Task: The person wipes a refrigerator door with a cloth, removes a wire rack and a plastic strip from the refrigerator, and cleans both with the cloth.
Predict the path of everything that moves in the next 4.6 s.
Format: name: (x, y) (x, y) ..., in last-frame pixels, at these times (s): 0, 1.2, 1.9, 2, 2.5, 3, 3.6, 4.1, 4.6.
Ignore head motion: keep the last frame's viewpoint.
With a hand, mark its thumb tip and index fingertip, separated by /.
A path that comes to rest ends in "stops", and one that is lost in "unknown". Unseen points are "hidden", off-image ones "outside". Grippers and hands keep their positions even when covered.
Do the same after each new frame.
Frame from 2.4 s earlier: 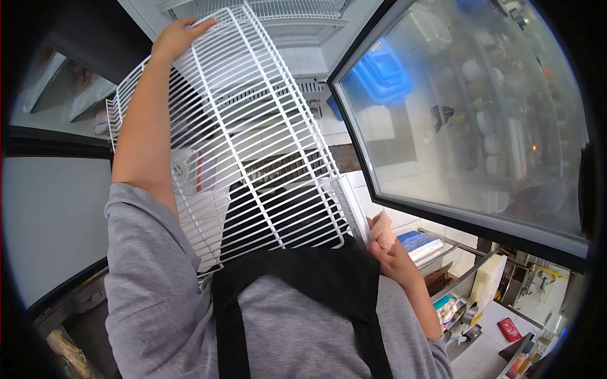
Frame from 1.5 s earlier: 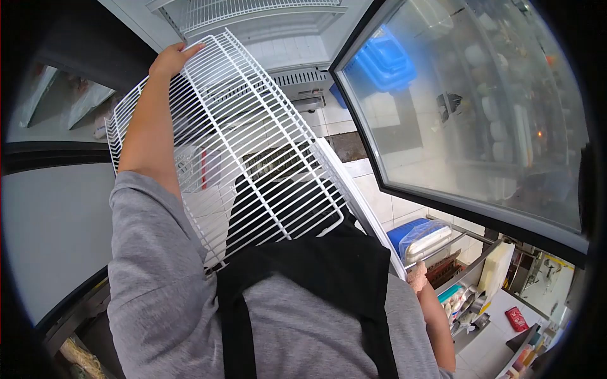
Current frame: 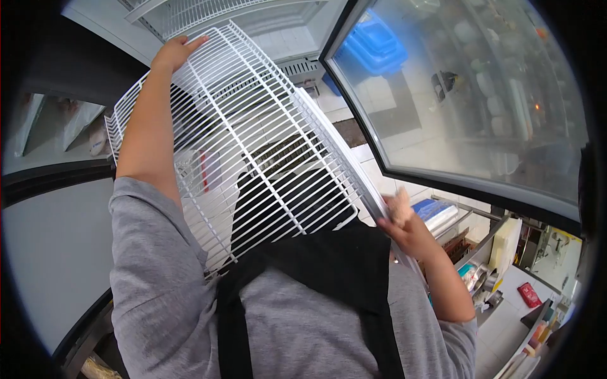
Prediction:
white wire rack: (230, 135) (223, 150) (223, 136) (222, 136) (219, 132) (223, 130) (182, 140) (163, 143) (205, 132)
long white plastic strip: (365, 189) (364, 178) (347, 147) (345, 144) (334, 126) (340, 133) (291, 116) (264, 107) (297, 105)
peach cleaning cloth: (401, 206) (437, 258) (424, 232) (424, 229) (423, 222) (408, 227) (400, 238) (388, 253) (369, 189)
left hand: (205, 36)/(183, 36) (179, 46)/(162, 51) (191, 36)/(169, 40) (189, 36)/(168, 41) (190, 30)/(170, 37) (198, 5)/(177, 10) outside/(147, 0) (115, 0)/(125, 0) (172, 11)/(160, 25)
right hand: (380, 214)/(381, 213) (435, 265)/(430, 240) (419, 241)/(414, 219) (416, 238)/(410, 219) (408, 232)/(401, 214) (398, 245)/(387, 241) (383, 267)/(387, 263) (381, 282)/(375, 257) (352, 211)/(366, 224)

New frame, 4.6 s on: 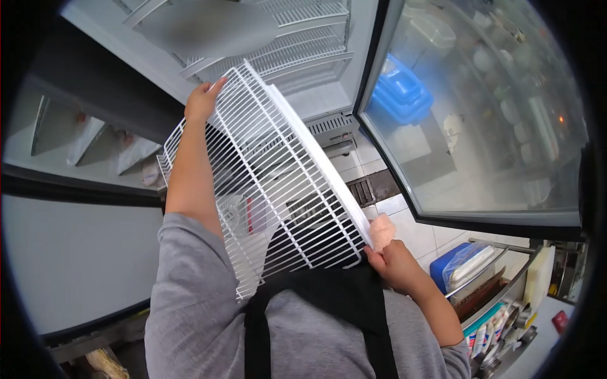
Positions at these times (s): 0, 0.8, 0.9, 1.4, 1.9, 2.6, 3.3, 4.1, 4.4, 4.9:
white wire rack: (254, 182) (246, 190) (244, 193) (245, 190) (252, 192) (250, 195) (259, 194) (264, 200) stops
long white plastic strip: (324, 166) (381, 248) (391, 261) (404, 273) (416, 271) (413, 265) (386, 266) (382, 267) (378, 262) (379, 261)
peach cleaning cloth: (381, 231) (435, 308) (441, 314) (448, 316) (454, 304) (451, 302) (375, 228) (375, 228) (374, 226) (369, 229)
left hand: (223, 79)/(213, 89) (210, 90)/(199, 99) (207, 90)/(198, 101) (205, 91)/(196, 108) (202, 82)/(196, 96) (197, 90)/(191, 103) (215, 88)/(200, 96) (219, 83)/(202, 91) (222, 84)/(205, 89) (216, 81)/(201, 89)
right hand: (365, 249)/(380, 260) (421, 322)/(424, 302) (427, 326)/(430, 314) (433, 329)/(438, 311) (441, 308)/(442, 296) (441, 304)/(440, 291) (369, 231)/(365, 240) (367, 230)/(368, 246) (368, 227)/(365, 246) (372, 224)/(358, 246)

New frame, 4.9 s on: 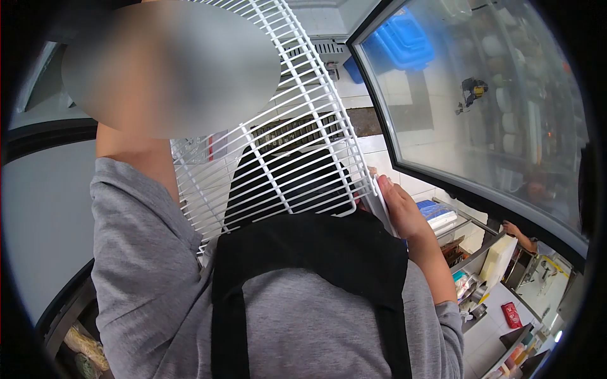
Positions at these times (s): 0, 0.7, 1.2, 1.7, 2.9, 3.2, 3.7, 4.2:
white wire rack: (239, 125) (225, 109) (217, 95) (214, 90) (232, 84) (230, 81) (217, 95) (214, 91)
long white plastic strip: (384, 220) (381, 203) (378, 203) (375, 197) (370, 166) (364, 148) (361, 136) (361, 142)
peach cleaning cloth: (377, 178) (386, 171) (383, 173) (382, 158) (354, 49) (338, 15) (409, 240) (415, 249)
right hand: (383, 173)/(358, 196) (371, 182)/(363, 182) (369, 176)/(359, 173) (364, 172)/(370, 144) (326, 54)/(339, 61) (315, 17)/(325, 28) (395, 248)/(398, 232) (403, 259)/(398, 241)

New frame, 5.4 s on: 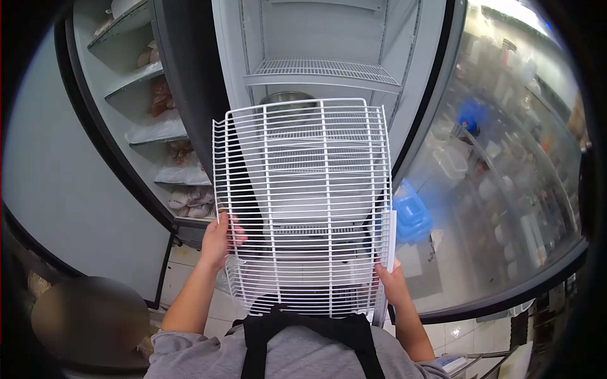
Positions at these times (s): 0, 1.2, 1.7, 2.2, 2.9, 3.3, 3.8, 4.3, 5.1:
white wire rack: (302, 207) (265, 206) (260, 207) (263, 210) (265, 209) (265, 209) (256, 213) (247, 212) (264, 220)
long white plastic strip: (387, 270) (336, 284) (327, 263) (348, 260) (430, 265) (369, 203) (283, 206) (302, 197) (376, 315)
peach cleaning cloth: (396, 267) (349, 265) (338, 240) (361, 237) (403, 287) (347, 323) (298, 284) (295, 247) (389, 356)
left hand: (222, 211)/(234, 218) (193, 217)/(203, 222) stops
right hand: (377, 264)/(377, 253) (332, 268)/(338, 268) (318, 243)/(326, 238) (339, 241)/(347, 229) (409, 252)/(418, 248) (350, 290)/(339, 291) (310, 273)/(292, 257) (316, 240)/(312, 215) (382, 351)/(384, 336)

